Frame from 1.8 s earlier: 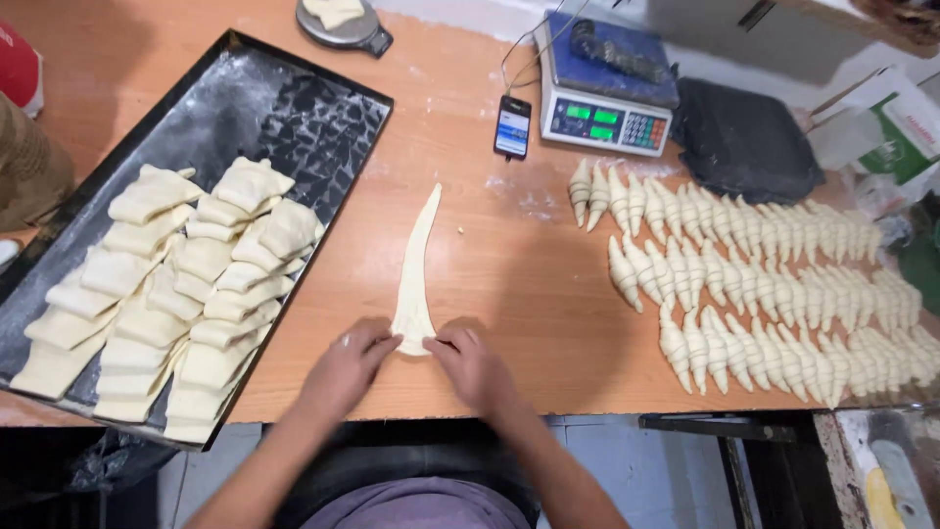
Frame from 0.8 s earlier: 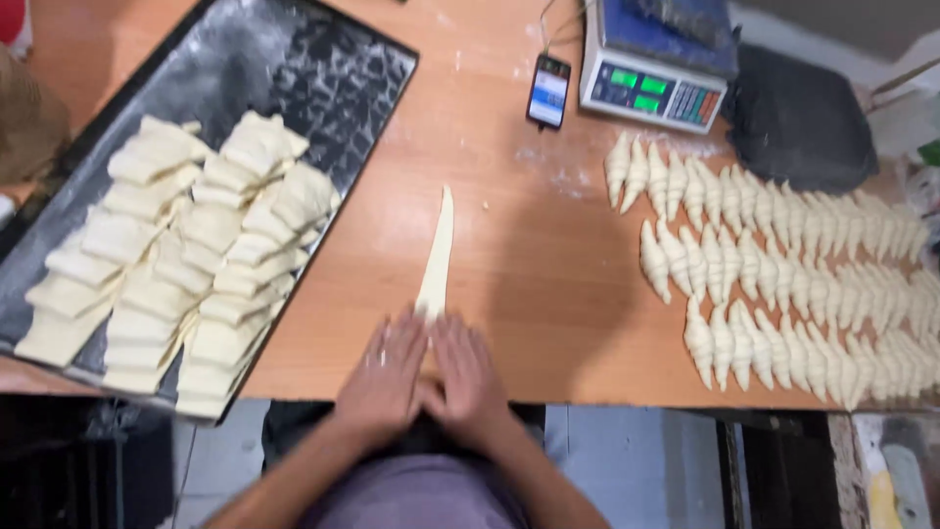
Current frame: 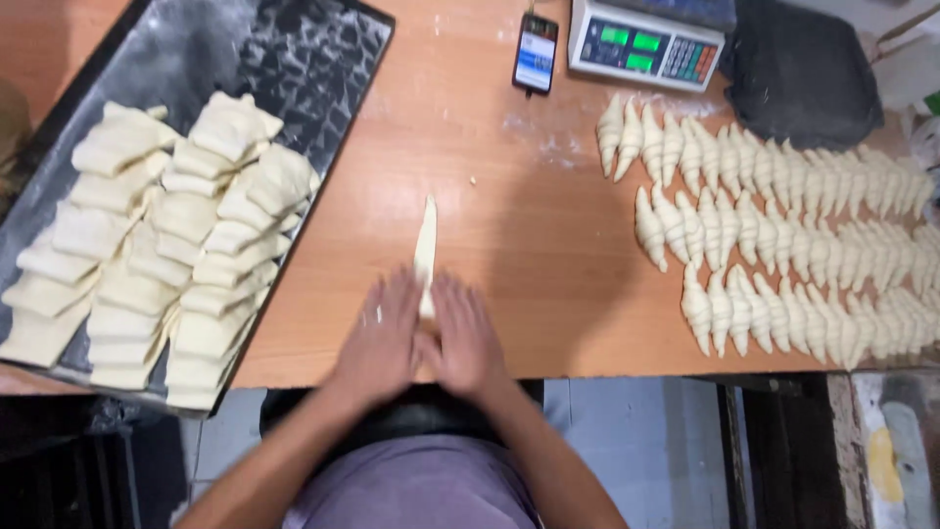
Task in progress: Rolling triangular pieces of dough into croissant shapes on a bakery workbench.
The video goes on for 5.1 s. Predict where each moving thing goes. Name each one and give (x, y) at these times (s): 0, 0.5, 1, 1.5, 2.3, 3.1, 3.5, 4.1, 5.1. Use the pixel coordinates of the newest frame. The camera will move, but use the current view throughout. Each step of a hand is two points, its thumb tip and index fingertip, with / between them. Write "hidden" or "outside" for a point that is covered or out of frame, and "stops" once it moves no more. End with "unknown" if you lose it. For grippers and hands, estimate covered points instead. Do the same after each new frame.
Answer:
croissant dough piece: (426, 291) (420, 317) (418, 283) (422, 312) (424, 330) (560, 310) (666, 313) stops
croissant dough piece: (233, 125) (233, 125) (233, 125) (233, 125) (233, 125) (233, 125) (233, 125) (200, 122) (393, 299)
left hand: (422, 342)/(413, 283) (413, 339)/(411, 307) (417, 305)/(402, 254) (426, 349)/(413, 285) (478, 351)/(456, 287) (539, 320)/(526, 279) (385, 277)/(381, 271) (358, 272)/(351, 261) (369, 307)/(393, 292)
right hand: (416, 339)/(437, 284) (435, 340)/(438, 312) (420, 306)/(437, 260) (419, 352)/(434, 295) (498, 269)/(503, 268) (571, 305)/(565, 297) (598, 287)/(633, 252) (172, 140)/(181, 128) (395, 342)/(386, 330)

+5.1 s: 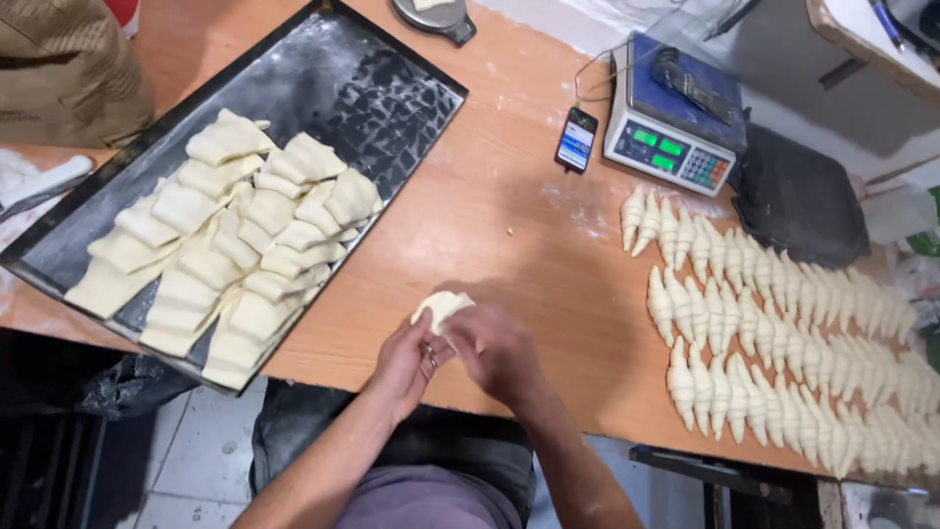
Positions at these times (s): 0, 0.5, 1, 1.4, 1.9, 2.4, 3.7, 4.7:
croissant dough piece: (442, 310) (491, 353) (498, 366) (460, 315) (530, 369) (529, 352) (455, 303) (452, 307)
left hand: (425, 310)/(445, 303) (520, 366)/(522, 342) (537, 330)/(513, 325) (443, 251)/(428, 252) (520, 401)/(541, 343) (551, 335)/(581, 303) (441, 339)/(449, 317) (441, 398)/(439, 337)
right hand: (448, 345)/(443, 331) (524, 370)/(507, 326) (502, 375)/(505, 375) (602, 387)/(596, 401) (526, 384)/(550, 355) (582, 335)/(586, 308) (462, 341)/(465, 320) (430, 399)/(456, 341)

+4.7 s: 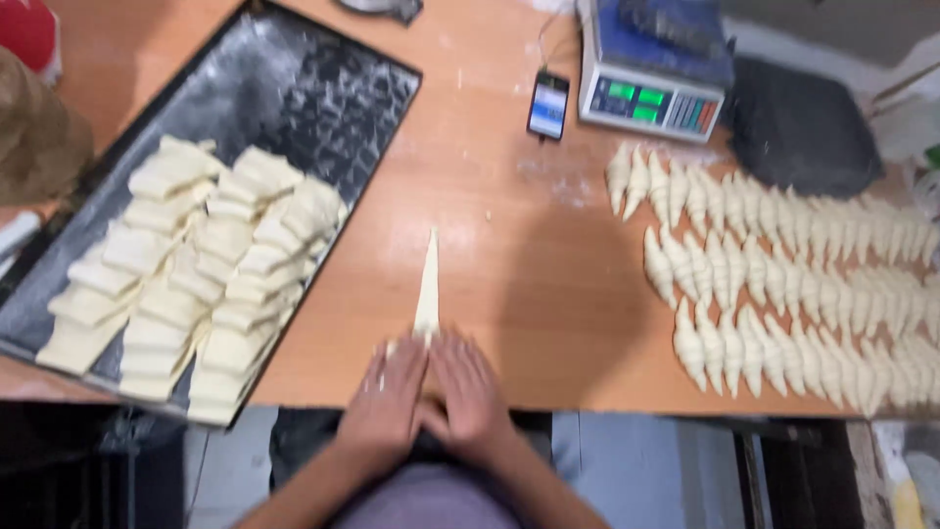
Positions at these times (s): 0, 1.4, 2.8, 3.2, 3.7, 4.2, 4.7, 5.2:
croissant dough piece: (427, 316) (430, 355) (449, 308) (498, 278) (609, 154) (600, 181) stops
croissant dough piece: (311, 210) (311, 210) (311, 210) (311, 210) (311, 210) (311, 210) (312, 201) (334, 224)
left hand: (429, 410)/(417, 349) (417, 408)/(414, 363) (462, 332)/(462, 290) (507, 269)/(503, 258) (497, 240)/(492, 225) (463, 219)/(454, 189) (369, 384)/(371, 368) (379, 387)/(374, 387)
right hand: (415, 415)/(433, 352) (439, 389)/(448, 342) (546, 326)/(543, 329) (539, 276)/(516, 272) (591, 149)/(615, 135) (458, 179)/(458, 171) (306, 224)/(313, 199) (376, 167)/(375, 175)

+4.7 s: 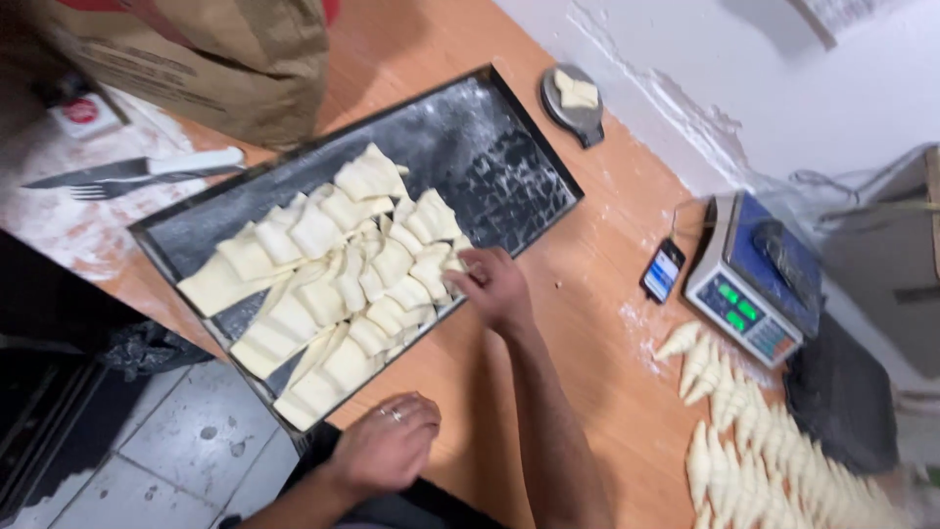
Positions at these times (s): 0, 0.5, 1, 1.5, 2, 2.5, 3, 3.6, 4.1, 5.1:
croissant dough piece: (458, 262) (464, 290) (479, 288) (493, 435) (503, 467) (521, 484) (556, 477) (506, 368) (585, 437) outside
left hand: (426, 450)/(435, 437) (438, 461)/(433, 458) (448, 441)/(441, 441) (449, 388)/(485, 394) (464, 434)/(481, 445) (510, 478)/(516, 451) (564, 456)/(548, 442) (480, 309)/(456, 289) (528, 461)/(555, 423) outside
right hand: (454, 282)/(467, 265) (529, 270)/(520, 272) (514, 272)/(502, 272) (523, 430)/(539, 412) (549, 477)/(539, 463) (588, 528)/(586, 517) (542, 482)/(532, 475) (626, 497)/(614, 510) (584, 478)/(623, 449) outside

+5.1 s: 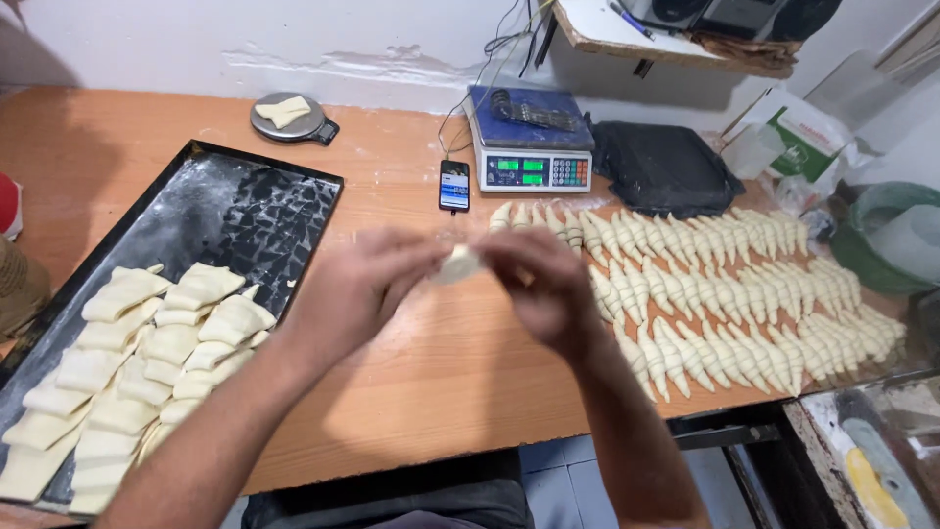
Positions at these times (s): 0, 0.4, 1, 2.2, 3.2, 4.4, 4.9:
croissant dough piece: (460, 263) (419, 321) (404, 362) (406, 341) (407, 382) (415, 340) (481, 363)
left hand: (434, 275)/(448, 246) (412, 412)/(412, 368) (390, 392)/(399, 372) (406, 355)/(392, 301) (392, 394)/(398, 367) (459, 321)/(431, 292) (462, 334)/(444, 303)
right hand: (484, 258)/(471, 246) (425, 405)/(429, 366) (421, 394)/(415, 375) (398, 353)/(420, 301) (416, 392)/(416, 367) (478, 362)/(492, 367) (478, 328)/(469, 332)

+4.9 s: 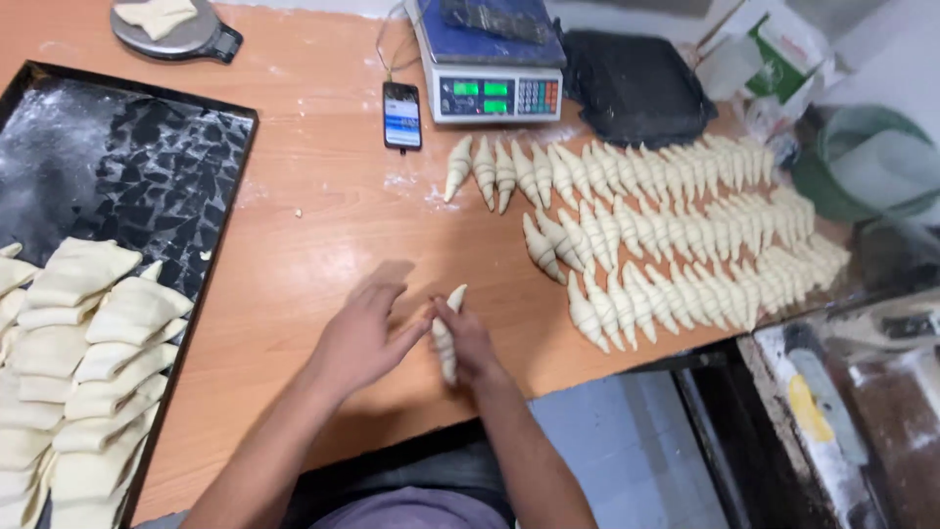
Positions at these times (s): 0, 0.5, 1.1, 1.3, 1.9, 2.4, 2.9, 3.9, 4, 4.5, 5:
croissant dough piece: (446, 335) (514, 243) (514, 243) (514, 243) (514, 243) (514, 243) (514, 243) (514, 243) (514, 243) (514, 243) hidden
croissant dough piece: (139, 310) (139, 310) (133, 289) (145, 289) (311, 375) (366, 366) (377, 418) (329, 355) (369, 359) (396, 412) (382, 298)
left hand: (422, 321)/(398, 285) (249, 436)/(222, 418) (220, 433)/(207, 413) (162, 398)/(202, 388) (245, 394)/(296, 366) (324, 364)/(335, 355) (363, 384)/(342, 388) (302, 362)/(311, 319) (345, 398)/(357, 344) (357, 473)/(373, 389) (325, 364)/(336, 334)
right hand: (440, 300)/(431, 302) (362, 256)/(363, 223) (84, 308)/(98, 269) (95, 302)/(91, 279) (276, 415)/(261, 399) (474, 337)/(456, 330) (355, 416)/(350, 399) (449, 371)/(477, 332) (372, 444)/(395, 389) (447, 391)/(435, 356) (411, 317)/(395, 302)

